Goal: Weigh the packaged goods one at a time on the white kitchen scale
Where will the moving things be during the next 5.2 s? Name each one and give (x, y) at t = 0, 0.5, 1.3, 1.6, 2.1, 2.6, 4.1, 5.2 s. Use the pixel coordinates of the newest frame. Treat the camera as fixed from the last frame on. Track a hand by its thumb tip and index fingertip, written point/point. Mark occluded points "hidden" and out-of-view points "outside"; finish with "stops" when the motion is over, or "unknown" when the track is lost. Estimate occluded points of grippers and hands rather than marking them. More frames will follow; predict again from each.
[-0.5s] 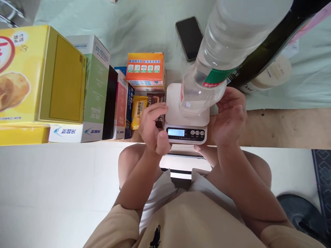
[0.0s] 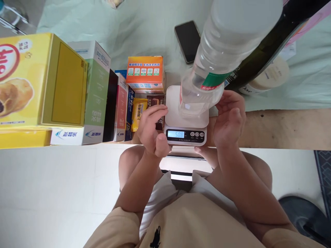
clear bottle with green neck label: (211, 74) (212, 78) (196, 12) (155, 13) (116, 13) (117, 27) stops
dark green pump bottle: (264, 54) (264, 54) (264, 54) (264, 54) (264, 54) (264, 54) (265, 35) (215, 76)
left hand: (163, 138)/(170, 112) (168, 140)/(170, 107) (152, 151)/(163, 116) (146, 143)/(163, 130) (136, 136)/(155, 135) (145, 140)/(161, 139) (236, 54)/(246, 28) (145, 78)/(161, 61)
right hand: (232, 109)/(219, 95) (221, 114)/(223, 89) (166, 68)/outside unknown

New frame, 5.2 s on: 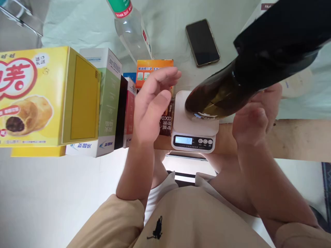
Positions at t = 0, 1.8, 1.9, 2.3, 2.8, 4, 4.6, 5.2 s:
dark green pump bottle: (233, 88) outside outside (164, 8) (159, 26) stops
round Dove jar: (296, 84) (296, 84) (296, 84) (296, 84) (296, 84) (225, 97) (204, 105) (205, 105)
left hand: (164, 93)/(179, 73) (184, 123)/(175, 62) (180, 121)/(176, 64) (182, 120)/(185, 103) (186, 119)/(187, 101) (206, 133)/(206, 76) (197, 132)/(193, 86) (197, 136)/(195, 80)
right hand: (260, 113)/(246, 80) (192, 35)/outside (180, 16)/outside (154, 41)/outside unknown

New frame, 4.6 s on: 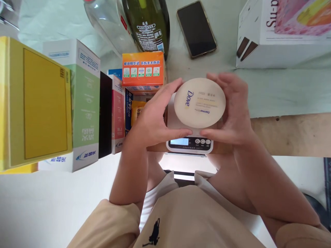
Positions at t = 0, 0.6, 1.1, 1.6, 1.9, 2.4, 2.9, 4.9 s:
round Dove jar: (200, 103) (200, 104) (200, 104) (198, 102) (201, 101) (248, 40) (181, 48) (199, 38)
pink glass-cup box: (305, 17) (305, 17) (305, 17) (305, 17) (305, 17) (305, 17) (305, 17) (213, 102)
left hand: (193, 134)/(186, 81) (193, 139)/(188, 74) (191, 141)/(187, 75) (191, 135)/(183, 78) (194, 132)/(188, 84) (183, 118)/(174, 67) (155, 107)/(153, 96) unknown
right hand: (201, 138)/(219, 77) (222, 132)/(236, 76) (205, 125)/(228, 76) (198, 132)/(223, 80) (186, 134)/(208, 83) (201, 96)/(252, 13) (175, 80)/(184, 46) (233, 137)/(256, 112)

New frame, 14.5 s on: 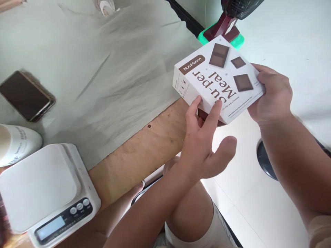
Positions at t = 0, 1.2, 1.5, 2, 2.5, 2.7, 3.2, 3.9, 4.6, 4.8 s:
brown cocoa snack packet: hidden outside outside outside outside outside (21, 210) (90, 182) stops
small clear-wrapped orange snack: hidden hidden hidden (20, 223) (20, 223) (20, 223) (20, 223) (20, 223) (42, 221) (28, 224)
left hand: (247, 151)/(227, 100) outside outside outside outside outside outside/(32, 215) outside (29, 238)/(26, 201) outside/(9, 212)
right hand: (253, 76)/(245, 67) outside (9, 247)/outside (34, 236)/(31, 226) (37, 227)/(27, 206) (46, 219)/(30, 203) (47, 225)/(31, 214) (85, 181)/(90, 181) outside outside

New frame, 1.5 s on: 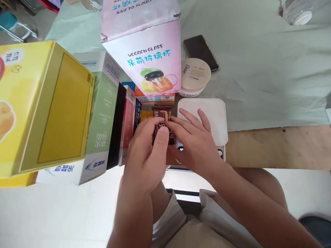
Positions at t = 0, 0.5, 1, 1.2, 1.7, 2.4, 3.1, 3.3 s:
brown cocoa snack packet: (163, 124) (202, 121) (203, 122) (203, 122) (217, 122) (237, 133) stops
small clear-wrapped orange snack: hidden (165, 127) (165, 127) (165, 127) (165, 127) (165, 127) (174, 136) (171, 131)
left hand: (163, 122)/(166, 120) (212, 138)/(212, 127) (202, 135)/(200, 120) (198, 133)/(195, 124) (222, 146)/(214, 129) (183, 120)/(183, 118) (175, 141)/(183, 117) (168, 140)/(177, 117)
right hand: (170, 137)/(163, 124) (204, 142)/(202, 134) (207, 138)/(210, 121) (209, 137)/(209, 121) (220, 141)/(215, 128) (253, 131)/(240, 133) (190, 145)/(181, 140) (190, 145)/(182, 141)

